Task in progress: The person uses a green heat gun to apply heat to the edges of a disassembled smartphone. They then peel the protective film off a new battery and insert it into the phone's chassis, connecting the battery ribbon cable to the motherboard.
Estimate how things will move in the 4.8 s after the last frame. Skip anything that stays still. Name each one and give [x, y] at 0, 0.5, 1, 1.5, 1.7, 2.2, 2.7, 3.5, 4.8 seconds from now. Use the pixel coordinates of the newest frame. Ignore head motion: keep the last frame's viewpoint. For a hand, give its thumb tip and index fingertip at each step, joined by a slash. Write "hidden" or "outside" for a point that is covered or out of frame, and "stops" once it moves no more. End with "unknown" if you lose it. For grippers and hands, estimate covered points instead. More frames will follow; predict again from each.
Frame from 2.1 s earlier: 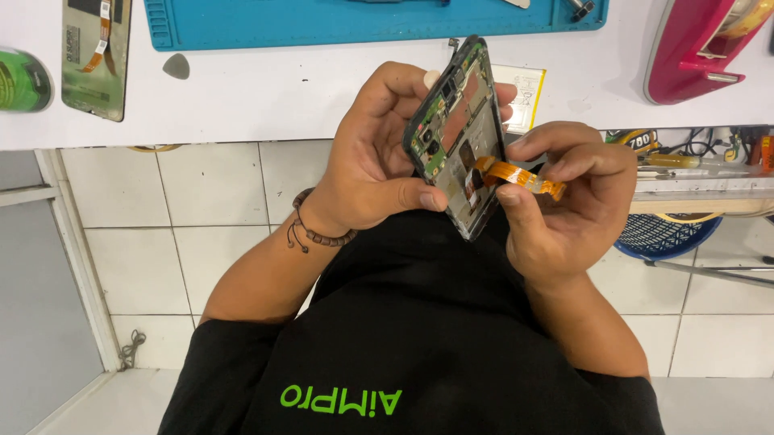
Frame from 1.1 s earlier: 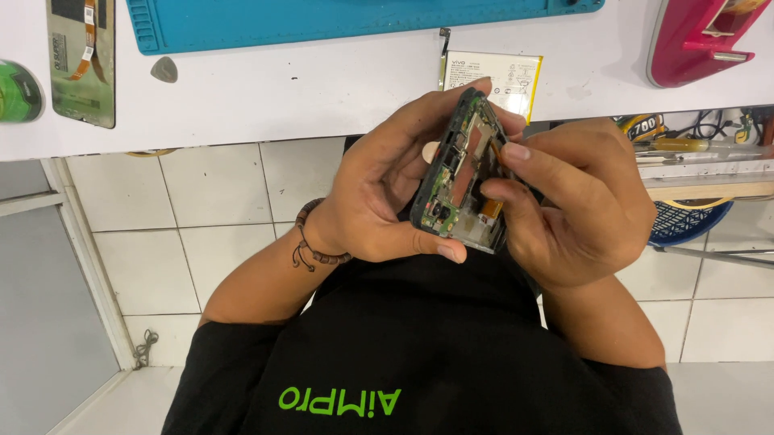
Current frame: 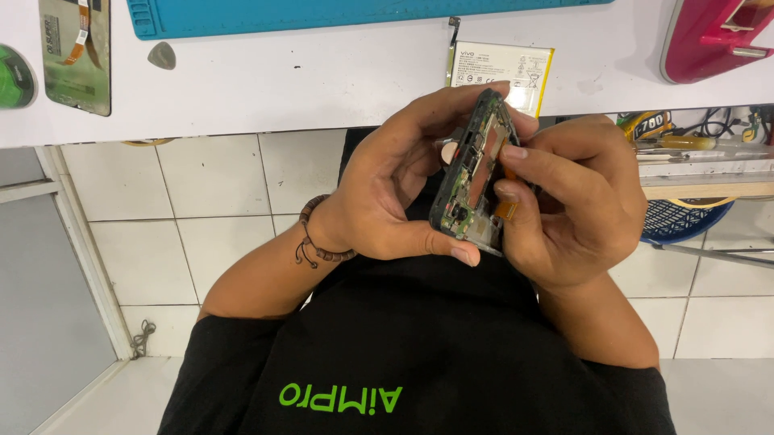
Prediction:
disassembled smartphone chassis: [478, 173] [477, 165] [482, 157] [478, 151] [457, 129] [440, 119] [446, 122] [455, 122] [449, 121]
left hand: [473, 261]/[484, 89] [471, 247]/[478, 89] [482, 242]/[487, 80] [468, 237]/[479, 73] [432, 200]/[453, 54] [410, 175]/[447, 39] [419, 180]/[428, 32] [444, 202]/[443, 35] [453, 217]/[453, 48]
right hand: [515, 167]/[515, 155] [508, 160]/[509, 146] [513, 168]/[512, 136] [523, 164]/[510, 124] [544, 167]/[581, 73] [493, 208]/[536, 109] [481, 232]/[485, 129] [477, 190]/[520, 136] [471, 154]/[472, 156]

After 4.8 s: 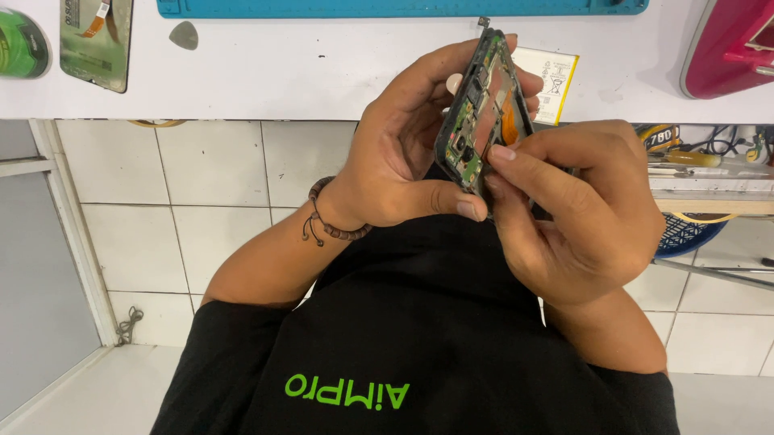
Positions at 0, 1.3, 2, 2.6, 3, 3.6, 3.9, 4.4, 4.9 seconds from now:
disassembled smartphone chassis: [485, 117] [472, 120] [486, 105] [491, 103] [498, 102] [504, 102] [504, 99] [514, 96] [522, 107]
left hand: [482, 213]/[494, 45] [455, 173]/[482, 27] [462, 94]/[456, 75] [475, 97]/[458, 92] [484, 110]/[477, 79] [487, 109]/[484, 90] [491, 105]/[487, 89] [495, 109]/[490, 91] [497, 123]/[492, 92]
right hand: [499, 153]/[504, 154] [513, 158]/[512, 105] [525, 142]/[542, 98] [499, 157]/[539, 116] [493, 136]/[506, 120] [488, 115]/[493, 107] [483, 113]/[490, 103] [488, 111]/[530, 116] [504, 121]/[527, 119]

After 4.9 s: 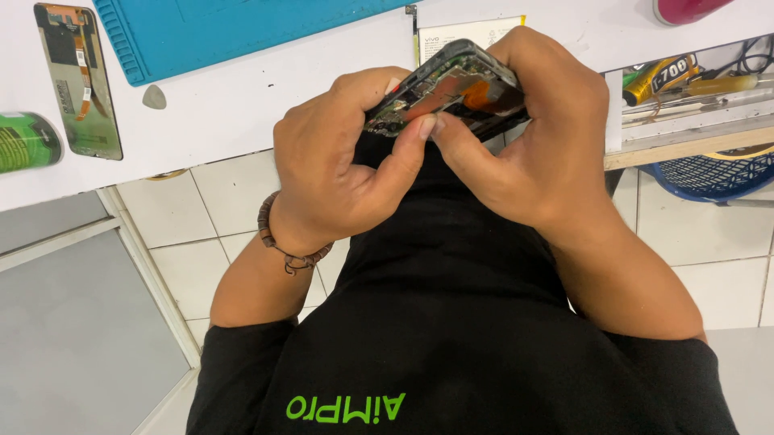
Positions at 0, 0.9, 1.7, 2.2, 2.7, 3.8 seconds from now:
disassembled smartphone chassis: [447, 91] [446, 98] [450, 94] [439, 90] [439, 107] [319, 104]
left hand: [422, 114]/[409, 84] [412, 120]/[419, 93] [422, 116]/[424, 91] [409, 114]/[400, 84] [415, 174]/[403, 44] [292, 147]/[307, 26]
right hand: [438, 108]/[460, 100] [435, 107]/[471, 102] [444, 110]/[464, 102] [423, 101]/[459, 96] [431, 126]/[429, 111] [459, 97]/[483, 22]

